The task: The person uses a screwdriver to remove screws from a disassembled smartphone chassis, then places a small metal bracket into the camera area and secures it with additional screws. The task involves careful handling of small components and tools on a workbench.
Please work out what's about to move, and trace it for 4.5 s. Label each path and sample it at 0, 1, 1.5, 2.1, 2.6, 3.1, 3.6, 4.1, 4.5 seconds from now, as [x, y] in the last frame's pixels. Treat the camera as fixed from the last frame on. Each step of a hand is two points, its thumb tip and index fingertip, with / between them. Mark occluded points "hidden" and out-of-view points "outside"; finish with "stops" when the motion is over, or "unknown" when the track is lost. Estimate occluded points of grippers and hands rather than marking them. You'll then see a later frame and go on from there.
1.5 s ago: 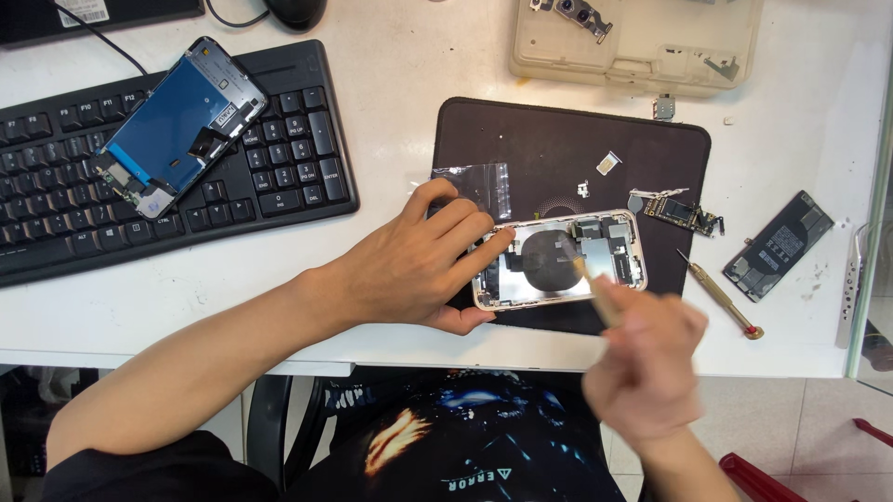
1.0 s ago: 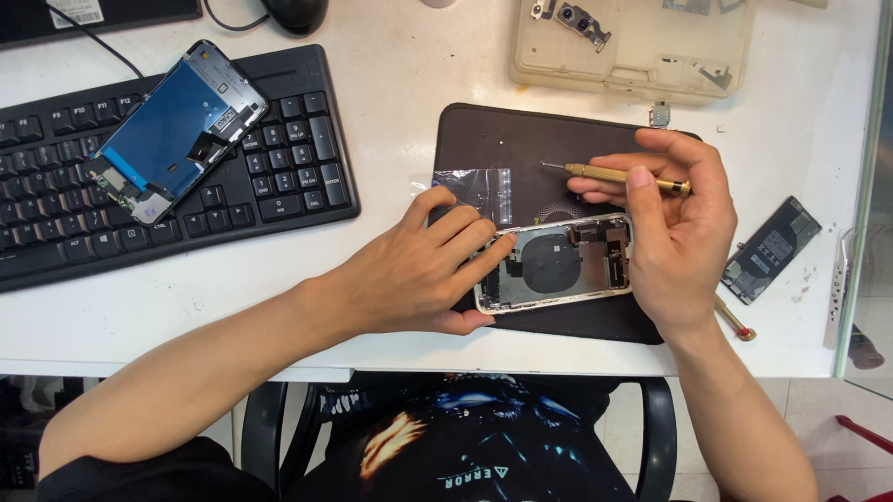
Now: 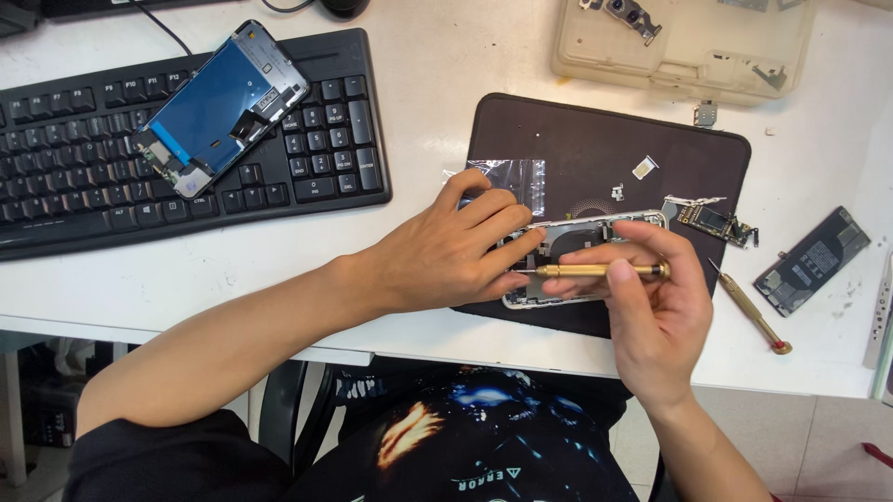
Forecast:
gold screwdriver with black cap: [593, 271] [593, 264] [593, 266] [595, 266] [594, 267] [638, 300] [612, 295] stops
left hand: [524, 290]/[538, 233] [517, 278]/[538, 239] [517, 284]/[537, 239] [519, 277]/[538, 240] [518, 281]/[540, 239] [511, 307]/[537, 240] [504, 341]/[536, 208] [507, 328]/[540, 221] [513, 318]/[531, 220]
right hand: [622, 263]/[618, 224] [621, 259]/[613, 226] [619, 259]/[616, 221] [619, 260]/[616, 223] [618, 260]/[615, 222] [664, 303]/[679, 269] [619, 306]/[648, 277] [617, 312]/[645, 283] [610, 313]/[637, 290]

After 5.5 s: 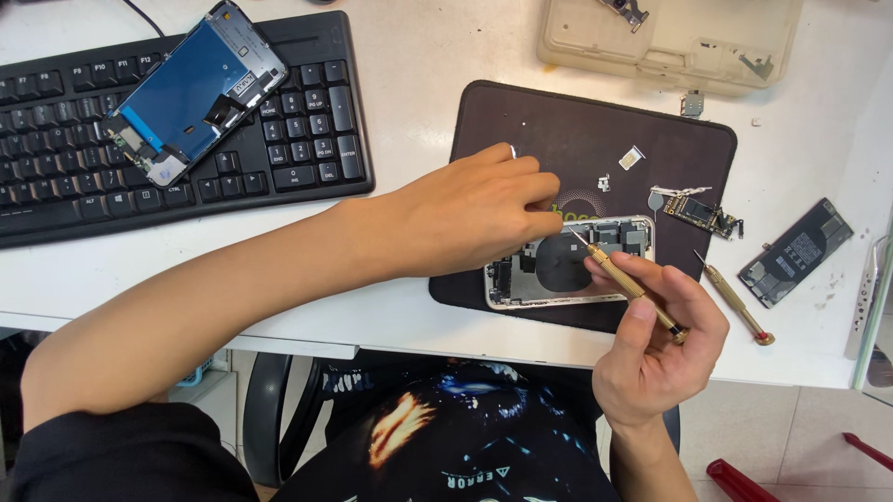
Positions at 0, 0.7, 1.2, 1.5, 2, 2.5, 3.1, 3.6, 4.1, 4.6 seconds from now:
gold screwdriver with black cap: [629, 286] [632, 286] [628, 285] [629, 284] [594, 300] [593, 298] [601, 300] [600, 299] [640, 291] [706, 334]
small clear plastic zip bag: hidden [502, 159] [498, 162] [496, 164] [478, 171] [477, 164] [475, 157] [473, 158] [454, 175] [449, 174]
left hand: [527, 239]/[534, 233] [507, 240]/[521, 227] [513, 243]/[516, 237] [497, 238]/[519, 229] [491, 251]/[517, 232] [508, 242]/[524, 232] [520, 233]/[520, 227] [500, 253]/[516, 235] [491, 327]/[512, 238] [488, 304]/[520, 231]
right hand: [642, 298]/[668, 269] [644, 295]/[669, 263] [641, 293]/[664, 261] [636, 291]/[662, 260] [599, 315]/[626, 291] [601, 316]/[628, 288] [607, 313]/[637, 288] [607, 315]/[633, 289] [656, 298]/[682, 270] [712, 325]/[761, 298]

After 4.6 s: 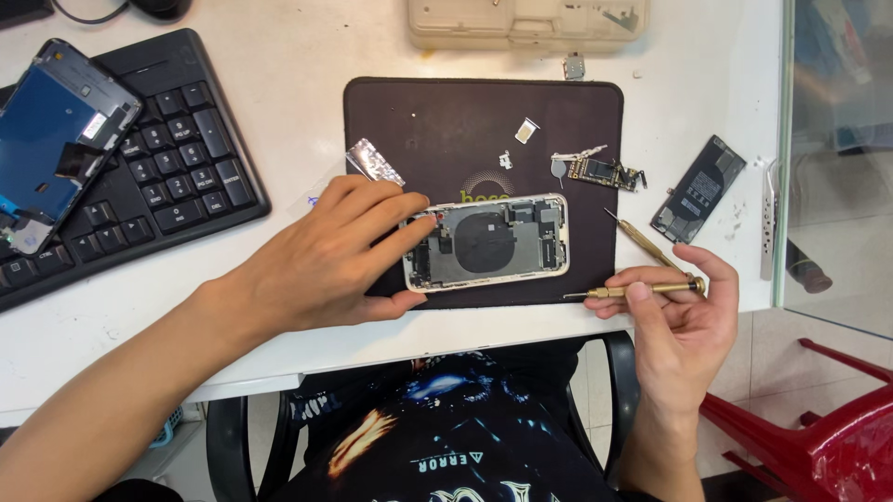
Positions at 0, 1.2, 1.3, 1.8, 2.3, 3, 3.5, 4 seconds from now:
gold screwdriver with black cap: [635, 290] [638, 290] [638, 290] [563, 308] [460, 257] [444, 248] stops
right hand: [638, 280]/[679, 245] [635, 284]/[676, 250] [635, 285]/[675, 252] [573, 323]/[593, 319] [470, 281]/[465, 277] [464, 277]/[451, 268] stops

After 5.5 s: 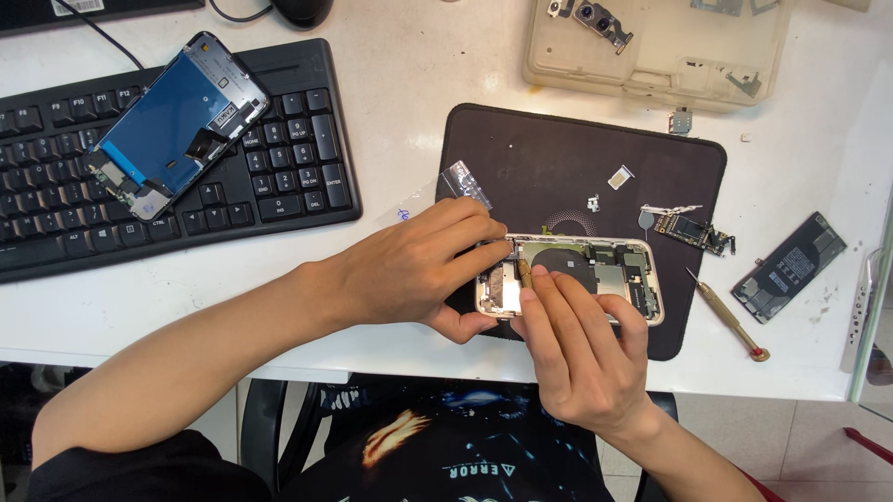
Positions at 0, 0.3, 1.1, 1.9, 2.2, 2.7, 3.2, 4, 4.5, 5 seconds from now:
gold screwdriver with black cap: [527, 282] [526, 282] [673, 304] [633, 283] [611, 287] [600, 285] [607, 288] [601, 290] [599, 289] [625, 295]
left hand: [488, 326]/[502, 251] [486, 328]/[502, 251] [477, 325]/[505, 247] [496, 301]/[514, 254] [521, 304]/[531, 268] [522, 294]/[516, 285] [521, 296]/[505, 289] [521, 304]/[507, 292] [521, 306]/[511, 289] [485, 344]/[512, 235]
right hand: [513, 315]/[529, 288] [527, 312]/[528, 290] [689, 305]/[716, 274] [644, 278]/[678, 240] [629, 280]/[655, 243] [622, 276]/[638, 238] [630, 279]/[649, 244] [621, 280]/[640, 245] [618, 280]/[636, 246] [635, 291]/[672, 265]

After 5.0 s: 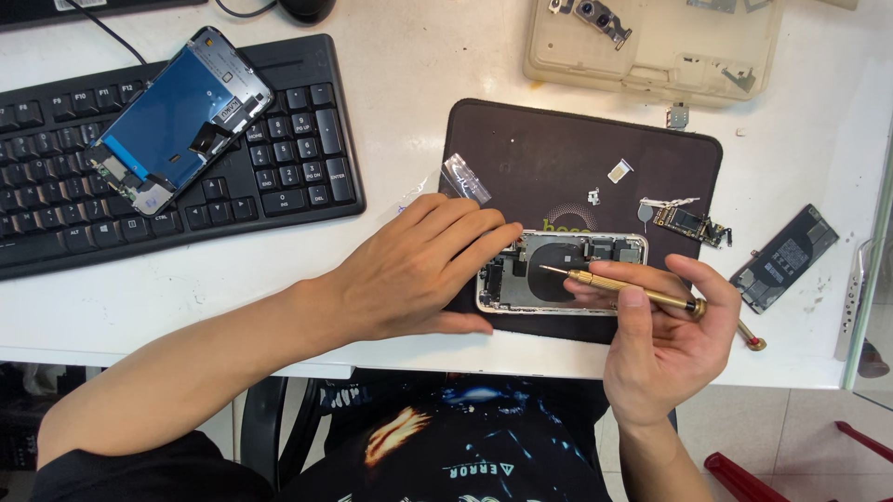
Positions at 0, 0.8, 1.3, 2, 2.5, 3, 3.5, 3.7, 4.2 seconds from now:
gold screwdriver with black cap: [624, 289] [540, 271] [528, 268] [527, 269] [526, 271] [527, 275] [524, 275] stops
left hand: [485, 338]/[513, 230] [499, 320]/[501, 234] [499, 324]/[497, 235] [497, 324]/[497, 239] [496, 325]/[495, 240] stops
right hand: [633, 284]/[669, 259] [543, 301]/[561, 283] [532, 299]/[544, 282] [529, 297]/[542, 279] [522, 293]/[534, 274] [514, 293]/[535, 272] [516, 296]/[535, 273] [520, 297]/[530, 275] [518, 301]/[525, 281]

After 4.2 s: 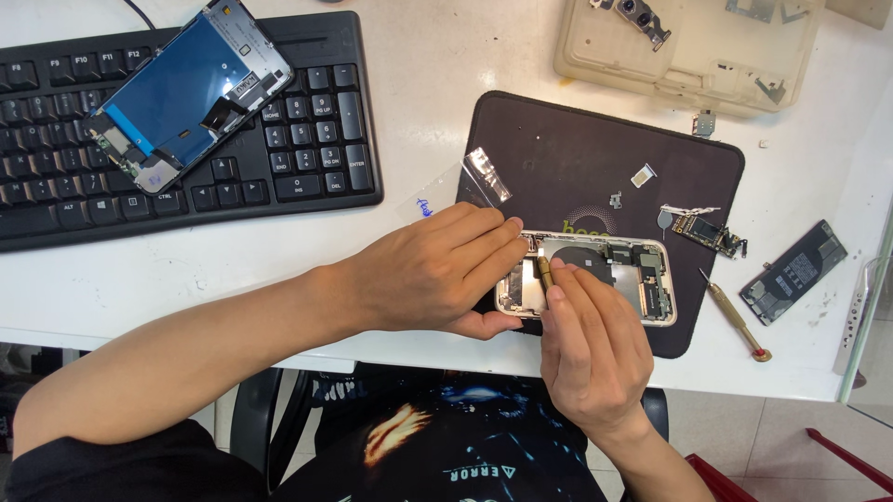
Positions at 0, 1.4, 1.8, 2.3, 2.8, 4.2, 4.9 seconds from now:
gold screwdriver with black cap: [546, 276] [567, 287] [610, 291] [662, 283] [664, 286] [664, 309] [747, 325]
small clear plastic zip bag: [456, 191] [456, 191] [456, 191] [448, 160] [461, 171] stops
left hand: [518, 326]/[517, 243] [517, 329]/[519, 242] [516, 327]/[523, 239] [533, 251]/[547, 247] [540, 249]/[538, 241] [508, 322]/[520, 242] [523, 325]/[534, 242]
right hand: [542, 302]/[555, 283] [566, 319]/[579, 303] [623, 307]/[642, 278] [690, 290]/[688, 269] [693, 291]/[692, 268] [691, 317]/[706, 296] [753, 312]/[804, 303]

